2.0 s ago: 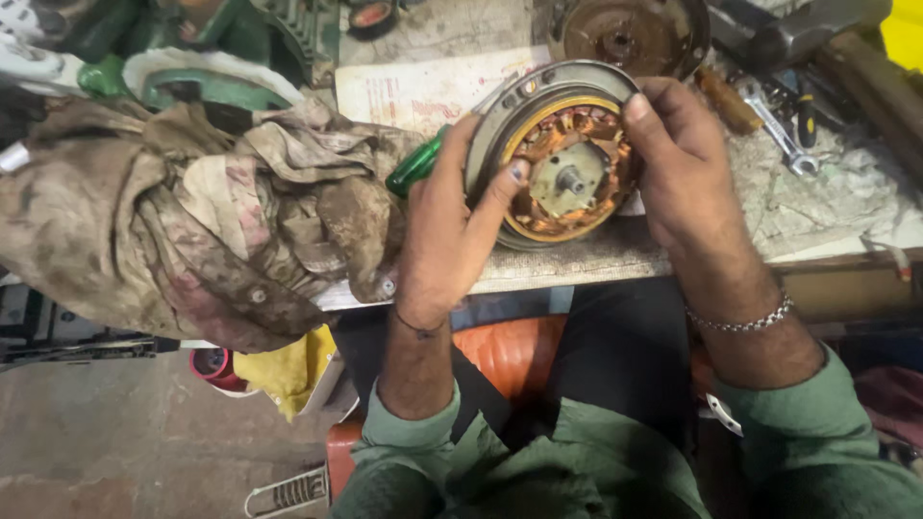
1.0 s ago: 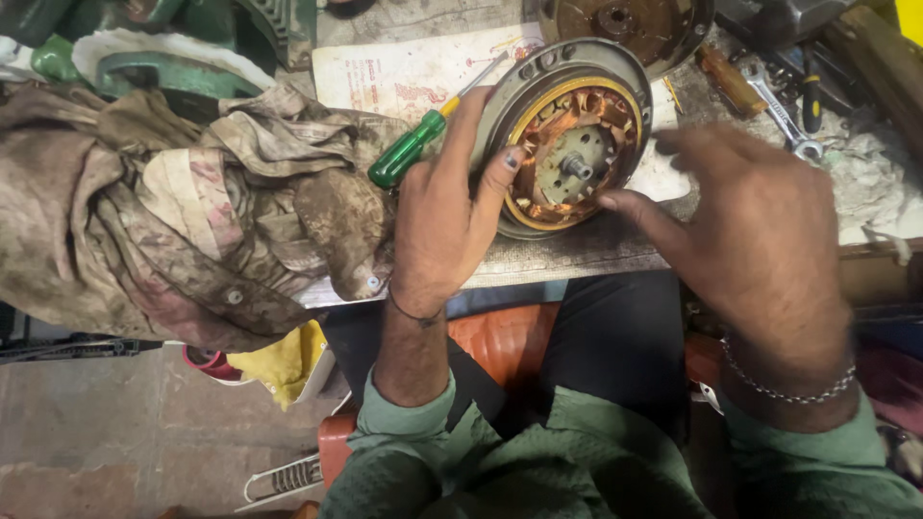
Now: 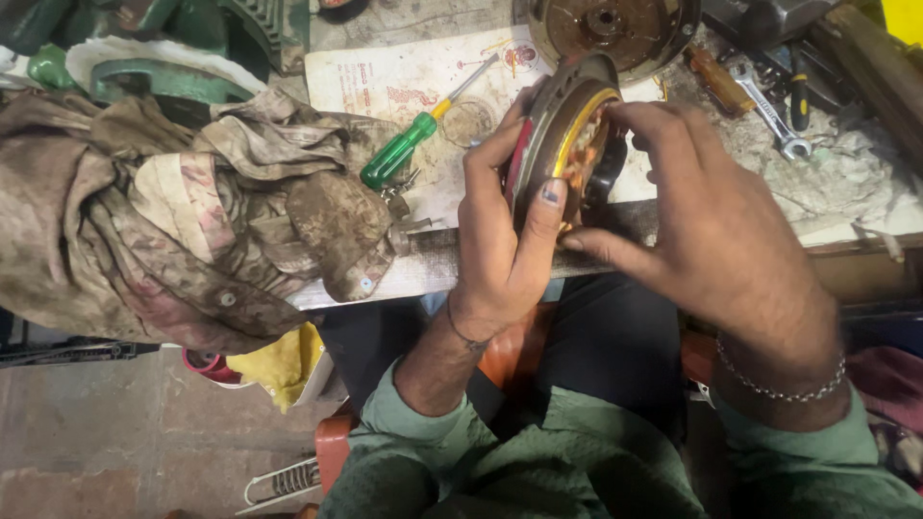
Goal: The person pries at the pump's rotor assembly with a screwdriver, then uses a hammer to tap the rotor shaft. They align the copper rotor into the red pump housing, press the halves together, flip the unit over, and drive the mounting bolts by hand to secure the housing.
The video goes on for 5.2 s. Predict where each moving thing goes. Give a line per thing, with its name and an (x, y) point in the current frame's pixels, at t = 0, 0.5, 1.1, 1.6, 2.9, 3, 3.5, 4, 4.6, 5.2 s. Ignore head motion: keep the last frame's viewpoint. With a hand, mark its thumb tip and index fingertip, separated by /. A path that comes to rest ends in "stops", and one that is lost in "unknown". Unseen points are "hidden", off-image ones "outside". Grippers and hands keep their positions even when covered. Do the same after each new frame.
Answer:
left hand: (551, 187)/(522, 133) (551, 186)/(516, 131) (554, 186)/(520, 134) (552, 188)/(520, 134) (556, 194)/(522, 139) (553, 189)/(520, 136) (536, 185)/(512, 138) (538, 182)/(509, 148) (559, 188)/(498, 131) (575, 210)/(513, 157)
right hand: (582, 249)/(633, 109) (582, 219)/(619, 147) (585, 251)/(621, 96) (619, 177)/(661, 184) (617, 142)/(647, 184) (646, 119)/(654, 180) (636, 116)/(620, 72) (640, 121)/(630, 84) (625, 150)/(624, 72) (627, 195)/(630, 101)

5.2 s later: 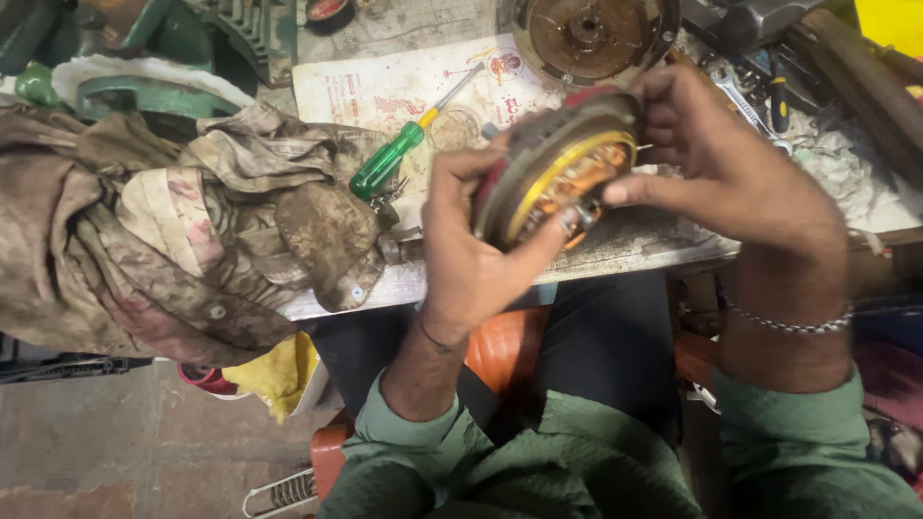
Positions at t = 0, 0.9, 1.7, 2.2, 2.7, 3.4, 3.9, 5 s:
red motor housing with copper windings and shaft: (560, 166) (649, 200) (574, 167) (680, 158) (569, 184) (553, 185) (551, 181) (535, 179)
left hand: (564, 214)/(501, 164) (657, 254)/(604, 209) (576, 201)/(510, 164) (541, 177)/(638, 160) (551, 180)/(629, 177) (562, 205)/(613, 204) (557, 188)/(626, 187) (541, 179)/(608, 189)
right hand: (615, 199)/(615, 106) (679, 221)/(640, 132) (617, 199)/(628, 97) (728, 188)/(762, 64) (627, 251)/(665, 60) (599, 289)/(624, 177) (596, 267)/(662, 115) (640, 281)/(688, 164)

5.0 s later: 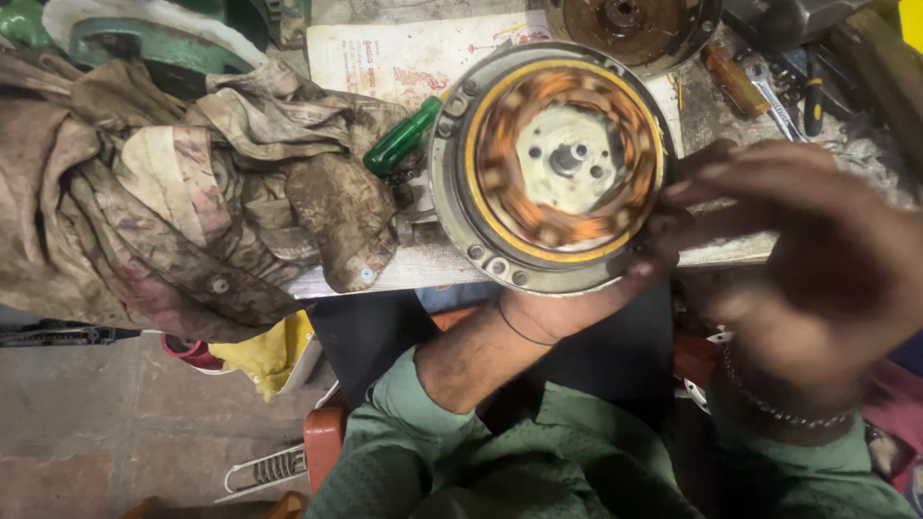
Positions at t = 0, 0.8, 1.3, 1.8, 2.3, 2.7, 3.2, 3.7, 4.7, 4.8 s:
red motor housing with copper windings and shaft: (554, 167) (400, 91) (420, 92) (431, 96) (444, 97) (462, 103) (528, 130) (533, 134) (538, 143) (545, 143)
cream and red round housing cover: (632, 17) (632, 17) (641, 45) (637, 68) (647, 62) (719, 39) (640, 97) (573, 123) (563, 118) (563, 114)
left hand: (559, 168)/(630, 183) (420, 116)/(487, 51) (339, 133)/(462, 36) (343, 135)/(461, 51) (358, 122)/(484, 59) (374, 125)/(500, 39) (439, 153)/(525, 94) (444, 144)/(543, 76) (474, 171)/(523, 68) (482, 172)/(534, 70)
right hand: (675, 280)/(734, 160) (687, 100)/(714, 42) (668, 108)/(707, 84) (679, 138)/(733, 4) (706, 107)/(698, 30) (824, 96)/(728, 17) (677, 215)/(724, 82) (602, 259)/(671, 108) (603, 259)/(667, 111) (611, 260)/(666, 107)

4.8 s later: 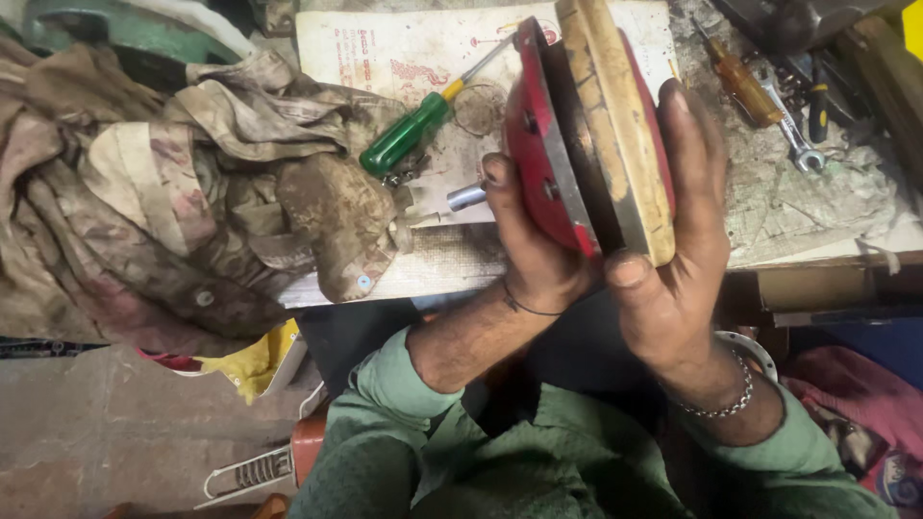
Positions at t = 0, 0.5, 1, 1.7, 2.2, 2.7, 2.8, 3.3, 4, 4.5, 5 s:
red motor housing with copper windings and shaft: (551, 144) (561, 143) (603, 148) (602, 143) (584, 151) (576, 149) (576, 146) (583, 143) (588, 147) (667, 112) (642, 137)
cream and red round housing cover: (620, 130) (621, 129) (707, 100) (706, 98) (676, 117) (687, 114) (696, 115) (693, 109) (680, 105) (682, 54) (683, 6)
left hand: (486, 175)/(539, 67) (497, 171)/(562, 74) (519, 168)/(524, 77) (506, 167)/(518, 73) (461, 172)/(508, 70) (454, 152)/(514, 68) (454, 152)/(513, 70) (462, 148)/(522, 61) (477, 156)/(515, 70) (709, 230)/(565, 72) (717, 258)/(626, 92)
right hand: (625, 271)/(678, 110) (652, 294)/(683, 93) (753, 242)/(688, 130) (760, 222)/(677, 113) (713, 253)/(651, 131) (735, 243)/(676, 121) (766, 227)/(685, 114) (755, 221)/(679, 116) (719, 249)/(655, 132) (832, 185)/(764, 74) (772, 181)/(713, 101)

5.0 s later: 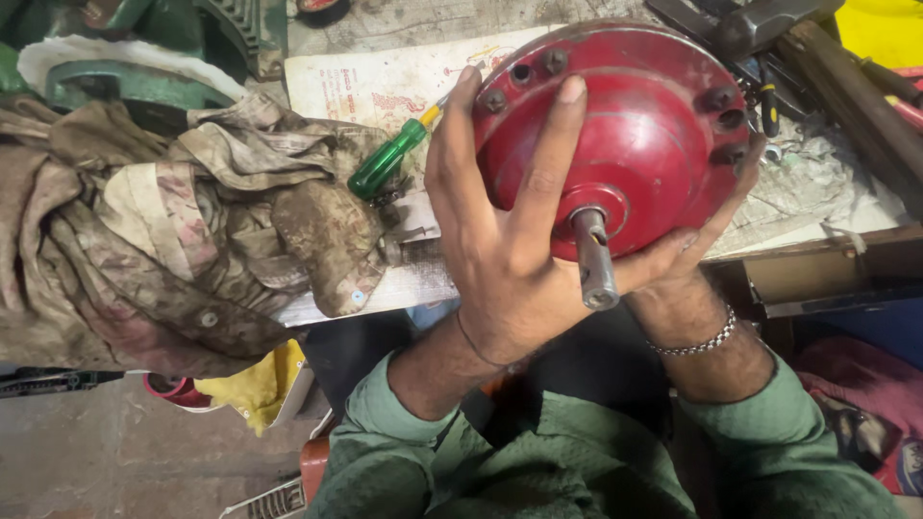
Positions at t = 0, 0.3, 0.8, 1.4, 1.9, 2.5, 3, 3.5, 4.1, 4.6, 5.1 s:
red motor housing with copper windings and shaft: (609, 144) (605, 143) (602, 141) (596, 139) (595, 140) (597, 139) (588, 136) (406, 164) (430, 175) (421, 175) (430, 176)
cream and red round housing cover: (635, 24) (634, 24) (628, 23) (623, 27) (626, 33) (629, 29) (711, 89) (498, 123) (529, 133) (519, 127) (527, 128)
wooden-handled hammer: (819, 61) (819, 61) (819, 61) (819, 61) (819, 61) (819, 61) (819, 61) (823, 48) (818, 19) (810, 22) (818, 37)
left hand: (687, 249)/(576, 103) (684, 248)/(574, 95) (675, 251)/(566, 94) (666, 254)/(579, 85) (668, 240)/(575, 94) (667, 233)/(562, 94) (659, 223)/(512, 67) (445, 128)/(529, 93) (494, 126)/(575, 103) (478, 124)/(561, 101) (468, 127)/(562, 101)
right hand: (737, 175)/(676, 107) (739, 165)/(672, 102) (777, 153)/(660, 84) (756, 161)/(616, 89) (746, 153)/(618, 88) (762, 161)/(651, 100) (790, 140)/(645, 64) (788, 85)/(842, 40) (814, 44)/(839, 32) (832, 77)/(813, 57) (843, 78)/(824, 50)

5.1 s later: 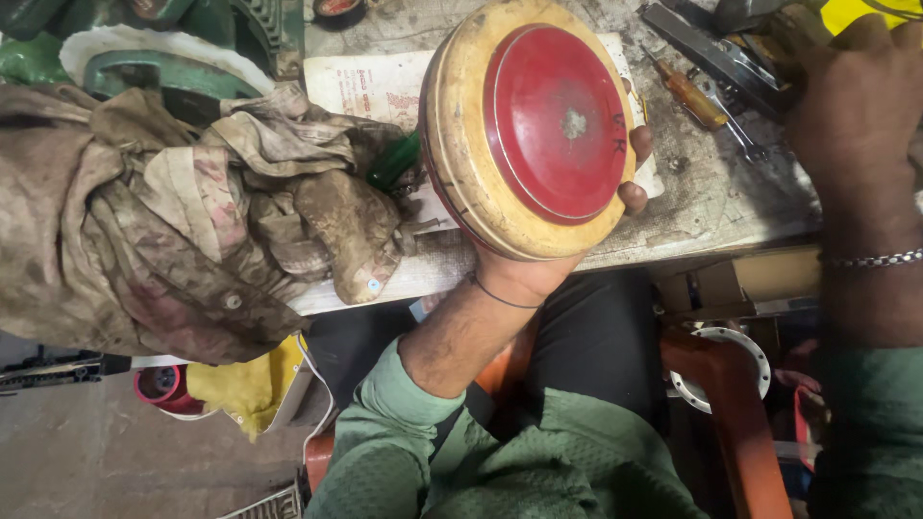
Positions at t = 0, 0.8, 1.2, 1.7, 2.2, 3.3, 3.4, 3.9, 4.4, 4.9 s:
long dark flat metal file: (714, 56) (712, 58) (707, 55) (707, 55) (708, 63) (705, 68) (565, 110) (690, 71) (889, 122) (861, 123)
left hand: (477, 127)/(567, 103) (483, 120)/(567, 96) (484, 120)/(566, 100) (486, 118)/(571, 95) (483, 118)/(568, 94) (489, 111)/(570, 79) (494, 121)/(568, 89) (495, 114)/(574, 100) (500, 111)/(578, 87) (476, 114)/(570, 76)
right hand: (821, 90)/(802, 64) (811, 97)/(819, 80) (763, 99)/(775, 100) (759, 112)/(765, 95) (757, 120)/(757, 89) (711, 184)/(735, 141) (679, 195)/(695, 157) (743, 158)/(775, 122) (783, 136)/(821, 98) (753, 147)/(781, 109)

